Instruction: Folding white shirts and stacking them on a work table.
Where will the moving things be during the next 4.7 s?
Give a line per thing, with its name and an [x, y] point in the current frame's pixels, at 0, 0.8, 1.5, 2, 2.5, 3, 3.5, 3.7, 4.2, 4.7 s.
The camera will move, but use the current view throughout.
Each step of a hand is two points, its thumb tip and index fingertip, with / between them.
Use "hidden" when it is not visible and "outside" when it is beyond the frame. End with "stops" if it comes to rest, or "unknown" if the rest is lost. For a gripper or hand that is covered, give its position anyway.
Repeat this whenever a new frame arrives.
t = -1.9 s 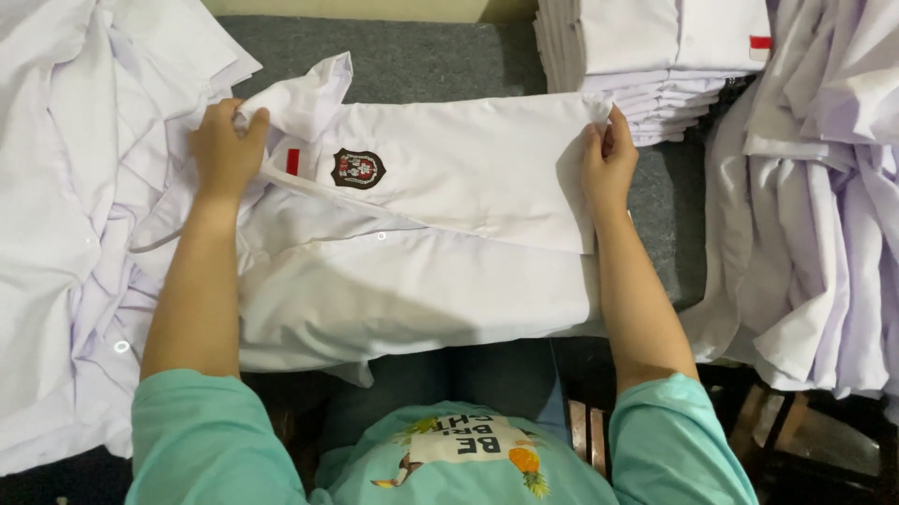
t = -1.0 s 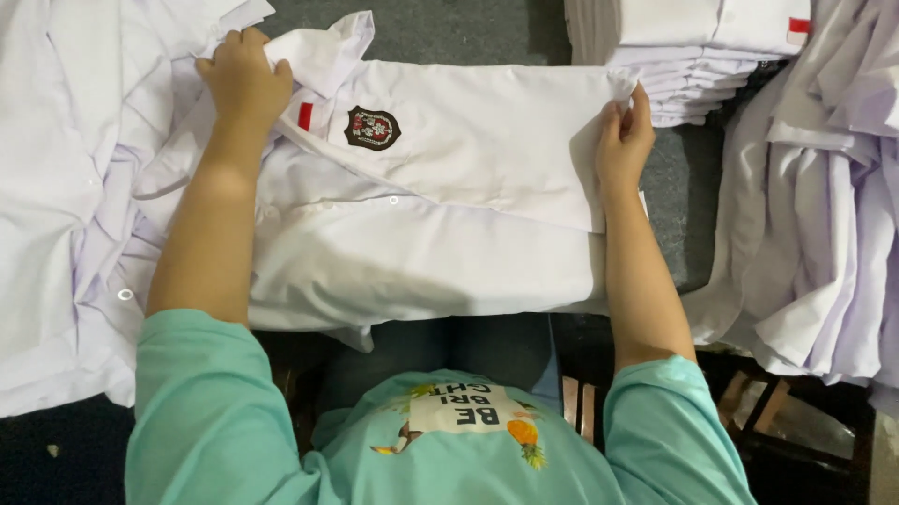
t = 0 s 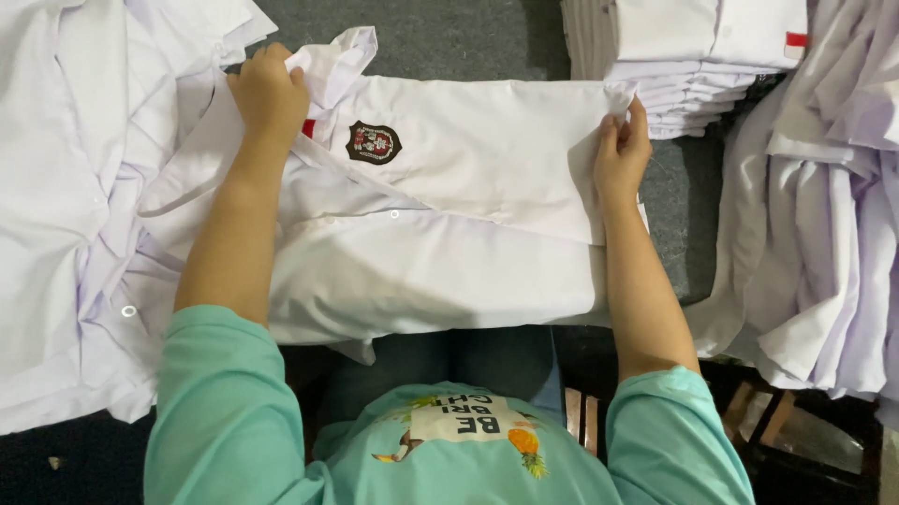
left hand: [295, 72]/[290, 60] [244, 236]/[226, 233] [230, 267]/[173, 252] [195, 246]/[172, 206] [256, 233]/[196, 197] [346, 191]/[355, 142] [305, 161]/[314, 145] [300, 180]/[311, 165] [320, 224]/[317, 205] [344, 118]/[323, 30]
right hand: [615, 119]/[625, 93] [601, 220]/[612, 232] [635, 220]/[642, 205] [633, 235]/[640, 225] [646, 233]/[656, 224] [639, 241]/[658, 237] [596, 237]/[619, 239] [635, 212]/[650, 216] [636, 223]/[654, 218] [627, 201]/[634, 203]

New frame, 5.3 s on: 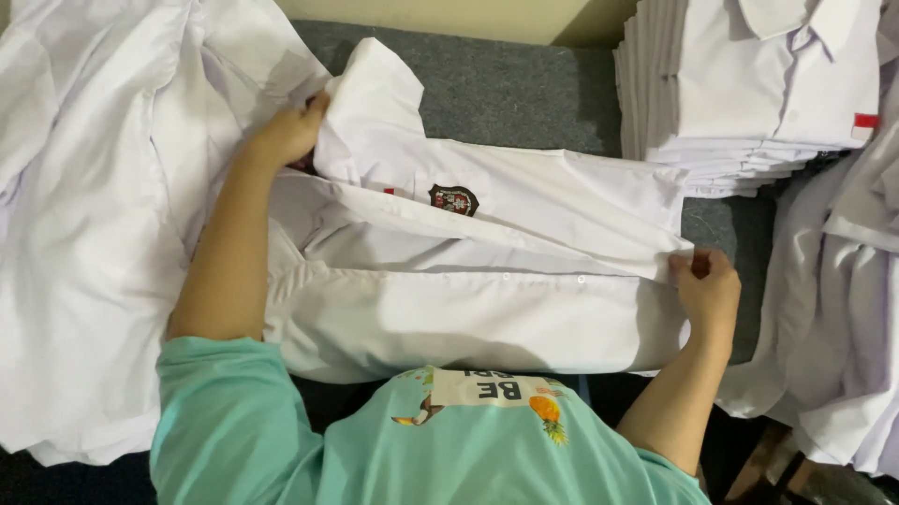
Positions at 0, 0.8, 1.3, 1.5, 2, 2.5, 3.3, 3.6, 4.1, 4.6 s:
left hand: [328, 95]/[316, 125] [314, 257]/[285, 232] [356, 226]/[340, 209] [351, 232]/[330, 220] [309, 213]/[305, 226] [296, 219]/[284, 214] [340, 198]/[303, 180] [400, 194]/[356, 159] [435, 215]/[405, 170] [590, 234]/[579, 190]
right hand: [681, 259]/[683, 263] [693, 253]/[717, 244] [443, 226]/[431, 208] [379, 149]/[377, 113] [382, 40]/[404, 56] [383, 40]/[400, 60] [469, 137]/[469, 118] [565, 215]/[576, 185] [679, 199]/[703, 191] [700, 161]/[700, 167]

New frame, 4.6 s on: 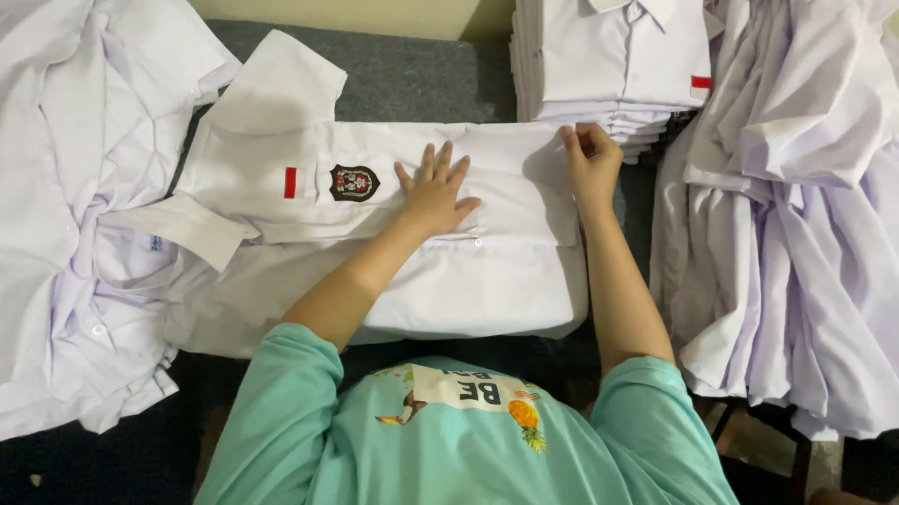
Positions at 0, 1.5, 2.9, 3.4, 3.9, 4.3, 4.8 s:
left hand: [476, 199]/[467, 161] [478, 181]/[461, 147] [355, 222]/[327, 195] [362, 223]/[337, 196] [375, 221]/[354, 200] [350, 216]/[325, 192] [380, 218]/[361, 191]
right hand: [568, 129]/[569, 135] [571, 136]/[570, 132] [465, 247]/[484, 211] [460, 252]/[475, 221] [460, 251]/[474, 221] [463, 250]/[478, 224] [496, 215]/[519, 201]

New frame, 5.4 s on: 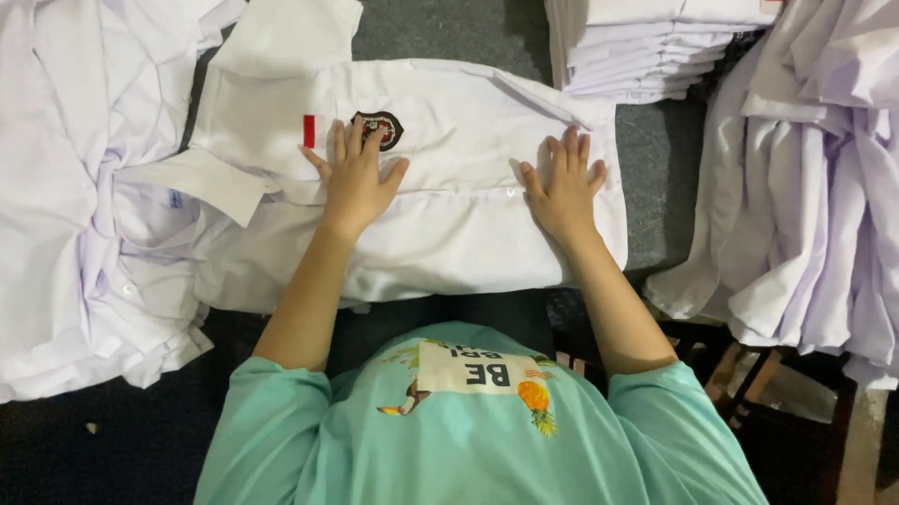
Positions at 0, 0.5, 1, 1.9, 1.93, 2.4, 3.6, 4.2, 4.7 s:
left hand: [404, 163]/[381, 134] [407, 163]/[384, 132] [399, 160]/[376, 132] [382, 160]/[346, 123] [398, 166]/[372, 130] [450, 185]/[440, 153] [407, 107]/[384, 72] [366, 93]/[349, 62] [293, 93]/[253, 58]
right hand: [522, 164]/[550, 142] [522, 165]/[551, 142] [524, 164]/[554, 139] [530, 139]/[568, 95] [512, 150]/[543, 105] [501, 167]/[509, 136] [481, 86]/[513, 59] [414, 119]/[421, 83] [524, 117]/[547, 86]

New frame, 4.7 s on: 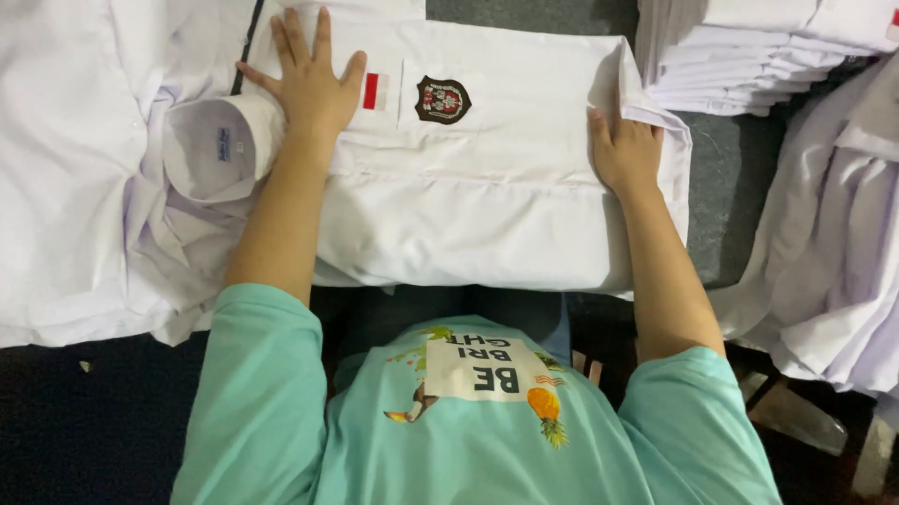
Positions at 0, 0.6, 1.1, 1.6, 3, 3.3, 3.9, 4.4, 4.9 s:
left hand: [359, 54]/[320, 7] [438, 156]/[426, 118] [361, 135]/[342, 100] [523, 180]/[518, 142] [640, 137]/[670, 86] [600, 165]/[620, 112] [321, 190]/[280, 150] [270, 151]/[201, 111] [263, 135]/[245, 148]
right hand: [596, 113]/[624, 82] [510, 175]/[526, 139] [655, 175]/[679, 149] [600, 152]/[615, 120] [694, 95]/[696, 73] [723, 91]/[745, 58] [628, 160]/[656, 128] [613, 175]/[649, 148] [607, 176]/[623, 157]

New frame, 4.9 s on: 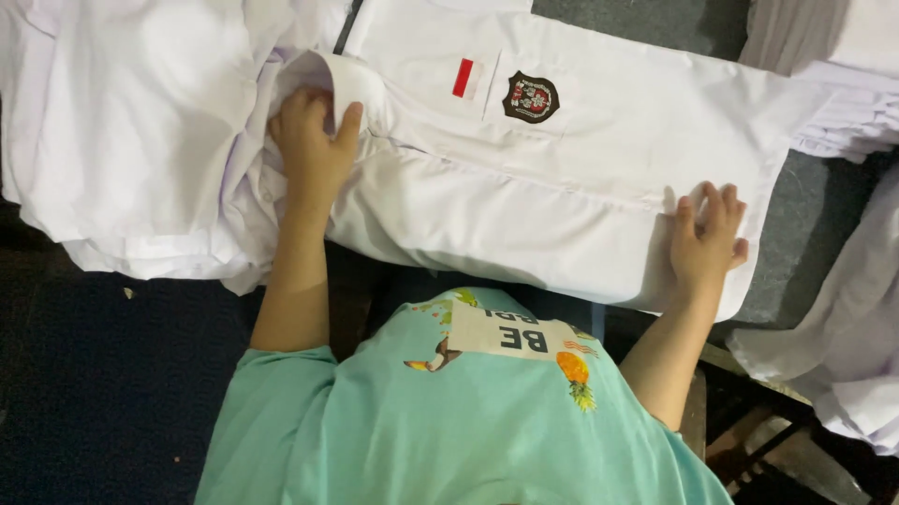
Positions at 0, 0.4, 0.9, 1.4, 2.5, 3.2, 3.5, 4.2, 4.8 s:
left hand: [357, 107]/[335, 117] [333, 113]/[325, 118] [333, 134]/[315, 113] [341, 114]/[319, 98] [446, 120]/[427, 74] [456, 125]/[437, 86] stops
right hand: [687, 201]/[704, 184] [704, 208]/[738, 188] [732, 219]/[754, 219] [753, 218]/[761, 222] [651, 183]/[654, 152] [684, 154]/[690, 145] [715, 162]/[719, 160] [779, 181]/[801, 178] [826, 160]/[806, 165]

